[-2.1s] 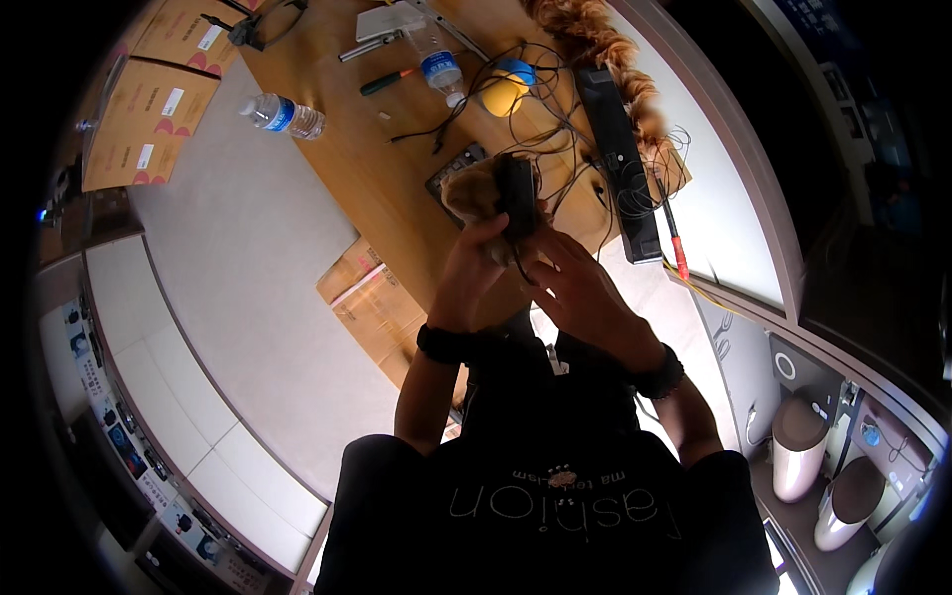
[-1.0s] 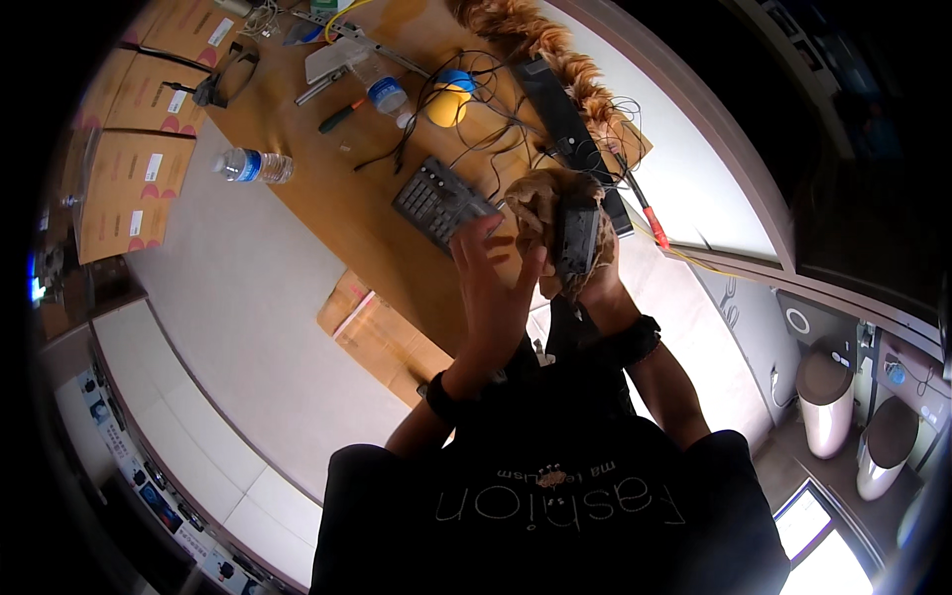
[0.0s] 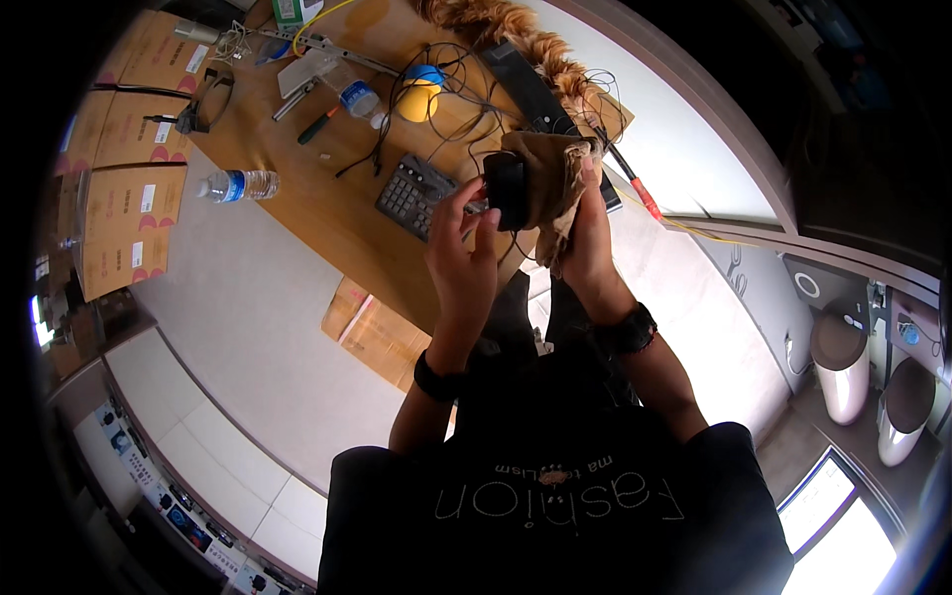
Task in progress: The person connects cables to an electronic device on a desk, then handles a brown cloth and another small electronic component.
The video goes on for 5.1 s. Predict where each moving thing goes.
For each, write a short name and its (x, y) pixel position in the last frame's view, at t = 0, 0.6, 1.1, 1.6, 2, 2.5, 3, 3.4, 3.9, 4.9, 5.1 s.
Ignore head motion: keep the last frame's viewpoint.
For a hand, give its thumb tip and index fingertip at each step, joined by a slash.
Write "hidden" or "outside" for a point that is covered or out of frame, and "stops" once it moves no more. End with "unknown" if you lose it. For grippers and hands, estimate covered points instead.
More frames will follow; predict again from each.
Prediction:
black power adapter: (506, 190) (527, 207) (537, 218) (513, 217) (494, 218) (501, 214) (492, 198) (516, 230) (496, 240) (450, 186) (446, 183)
brown cloth: (553, 181) (554, 172) (576, 194) (601, 190) (559, 194) (524, 158) (586, 189) (529, 147) (525, 165) (490, 244) (494, 232)
left hand: (504, 215)/(480, 183) (537, 239)/(526, 201) (542, 241)/(529, 198) (517, 241)/(505, 199) (498, 236)/(487, 189) (508, 238)/(502, 203) (477, 205)/(494, 172) (503, 220)/(519, 198) (489, 232)/(500, 210) (466, 181)/(440, 176) (447, 171)/(429, 173)
right hand: (588, 160)/(544, 150) (555, 155)/(548, 146) (561, 185)/(563, 164) (603, 173)/(589, 161) (563, 162)/(555, 154) (516, 157)/(530, 138) (570, 193)/(581, 162) (522, 145)/(539, 137) (524, 154)/(524, 146) (478, 277)/(491, 229) (489, 259)/(499, 209)

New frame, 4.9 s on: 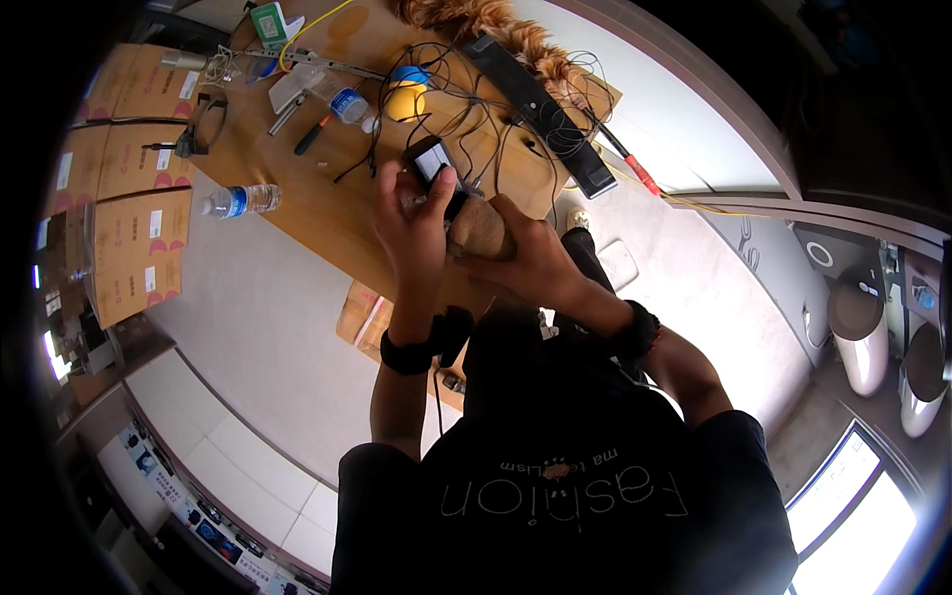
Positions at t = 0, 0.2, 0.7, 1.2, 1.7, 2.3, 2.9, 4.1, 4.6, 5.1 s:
black power adapter: (436, 176) (433, 174) (396, 159) (421, 163) (408, 179) (453, 185) (419, 187) (508, 264) (503, 278) (499, 290)
brown cloth: (482, 229) (484, 216) (515, 208) (533, 185) (500, 240) (484, 206) (542, 260) (635, 141) (566, 284) (563, 260)
left hand: (450, 170)/(426, 168) (432, 163)/(417, 166) (384, 153)/(395, 153) (412, 151)/(417, 153) (427, 173)/(400, 166) (447, 176)/(446, 181) (384, 185)/(402, 172) (534, 285)/(500, 242) (510, 278)/(502, 290) (514, 296)/(480, 322)
right hand: (471, 262)/(482, 214) (483, 244)/(486, 194) (513, 221)/(494, 205) (555, 166)/(524, 170) (464, 220)/(457, 229) (489, 225)/(503, 204) (523, 252)/(512, 249) (613, 180)/(641, 132) (577, 303)/(575, 251) (555, 303)/(557, 244)

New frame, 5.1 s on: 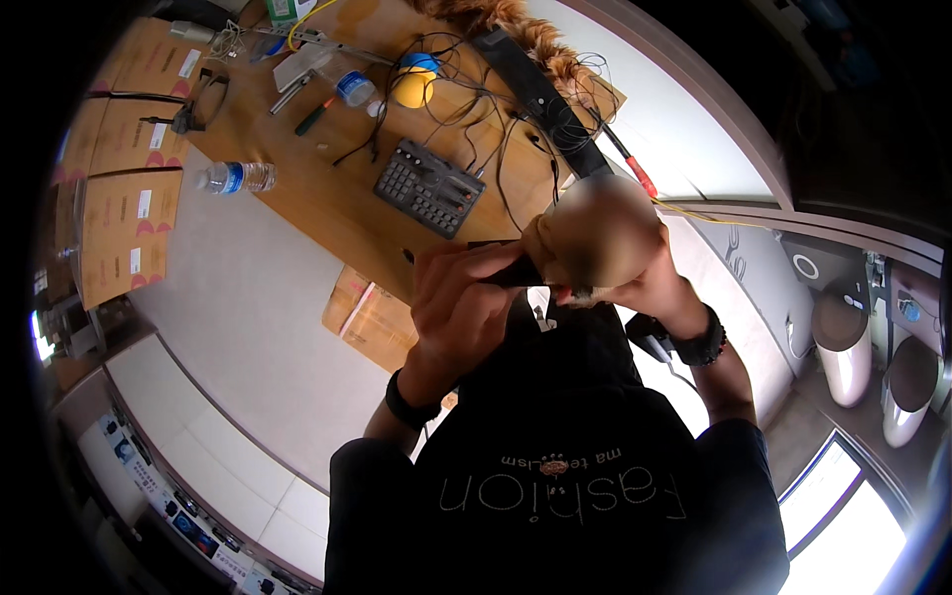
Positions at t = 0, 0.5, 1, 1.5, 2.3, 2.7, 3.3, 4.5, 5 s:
black power adapter: (513, 271) (491, 296) (423, 328) (446, 380) (456, 370) stops
brown cloth: (577, 244) (529, 284) (488, 296) (500, 278) (488, 285) (542, 256) (557, 268) (504, 230) (513, 179)
black audio mixer with buttons: (428, 189) (428, 189) (428, 189) (428, 189) (428, 189) (428, 189) (417, 192) (410, 236) (410, 236)
left hand: (525, 279)/(493, 302) (499, 305)/(478, 316) (430, 333)/(413, 328) (455, 377)/(444, 377) (434, 346)/(428, 345) (426, 212)/(419, 204) (468, 184)/(464, 186) (464, 190)/(457, 187) (485, 157)/(494, 148)
right hand: (567, 287)/(573, 228) (544, 290)/(529, 271) (500, 290)/(494, 289) (504, 286)/(496, 270) (489, 294)/(476, 280) (530, 272)/(535, 242) (547, 279)/(559, 250) (489, 235)/(512, 217) (507, 172)/(535, 152)

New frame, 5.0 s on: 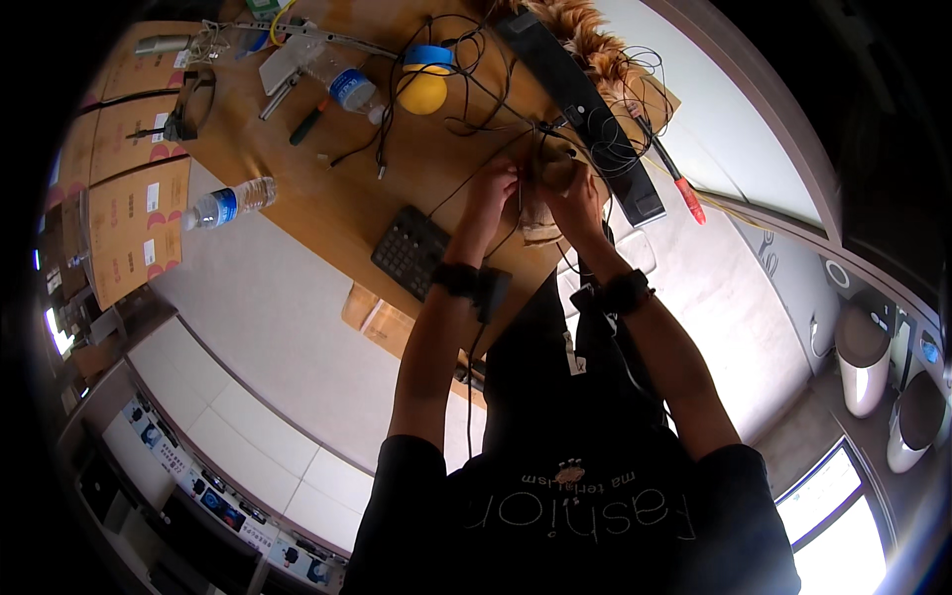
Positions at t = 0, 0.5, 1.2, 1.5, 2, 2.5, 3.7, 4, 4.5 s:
brown cloth: (544, 201) (536, 221) stops
black USB cable: (491, 131) (470, 133) (472, 146) (463, 123) (415, 154) (348, 115) hidden hidden (97, 440)
left hand: (512, 170)/(522, 157) (489, 168)/(503, 142) (469, 111)/(458, 101) (471, 130)/(458, 130) (390, 153)/(401, 159) (288, 165)/(294, 158) unknown
right hand: (538, 188)/(571, 162) (506, 153)/(511, 136) (490, 190)/(493, 184) (491, 189)/(496, 186) (527, 191)/(530, 180) (454, 155)/(457, 116) (592, 62)/(594, 68) (600, 75)/(608, 73) (539, 147)/(527, 121)

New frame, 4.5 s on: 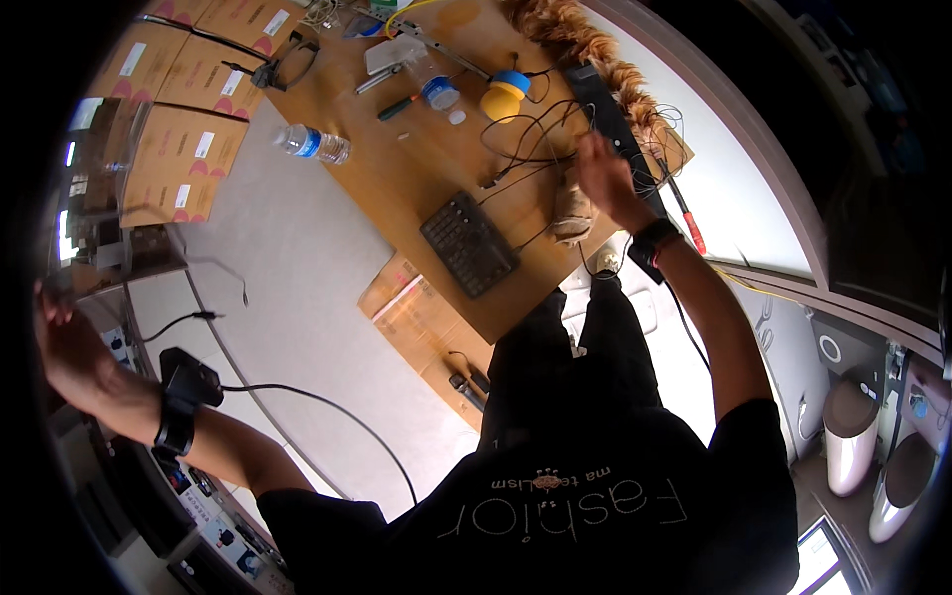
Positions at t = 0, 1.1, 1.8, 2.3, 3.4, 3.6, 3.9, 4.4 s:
brown cloth: (571, 208) (622, 229) (615, 245) (615, 282) (604, 274) (613, 297) (638, 294) (638, 297)
black USB cable: (119, 223) outside (580, 2) (561, 33) (570, 182) (573, 188) (531, 205) (566, 217)
right hand: (584, 164)/(580, 142) (625, 210)/(616, 187) (635, 226)/(607, 213) (616, 267)/(591, 251) (609, 228)/(599, 227) (633, 233)/(594, 238) (655, 236)/(618, 237) (680, 241)/(618, 230)

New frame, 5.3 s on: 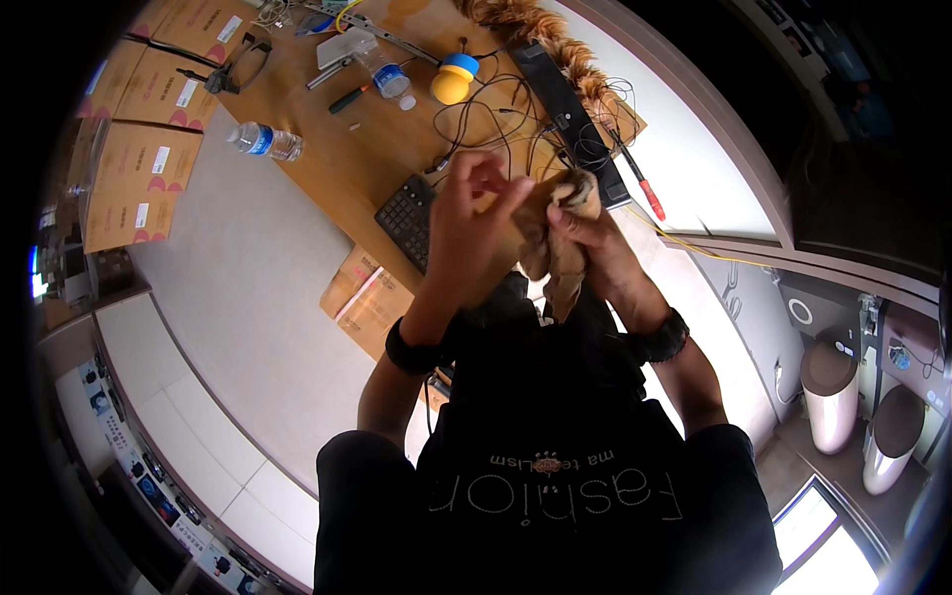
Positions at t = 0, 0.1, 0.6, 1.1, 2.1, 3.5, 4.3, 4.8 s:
brown cloth: (556, 235) (566, 225) (565, 226) (564, 241) (646, 180) (721, 159) (674, 216) (672, 221)
black USB cable: (533, 161) (555, 151) (565, 170) (568, 175) (607, 212) (513, 181) (621, 257) (638, 235)
left hand: (523, 182)/(504, 169) (523, 212)/(499, 194) (553, 242)/(531, 225) (547, 263)/(530, 260) (517, 295)/(499, 293) (268, 283)/(275, 291) (563, 250)/(566, 214) (622, 255)/(623, 230)
right hand: (556, 206)/(541, 190) (569, 193)/(552, 182) (545, 213)/(541, 203) (545, 229)/(542, 210) (663, 146)/(644, 135) (748, 133)/(738, 122) (694, 187)/(681, 170) (661, 211)/(663, 189)

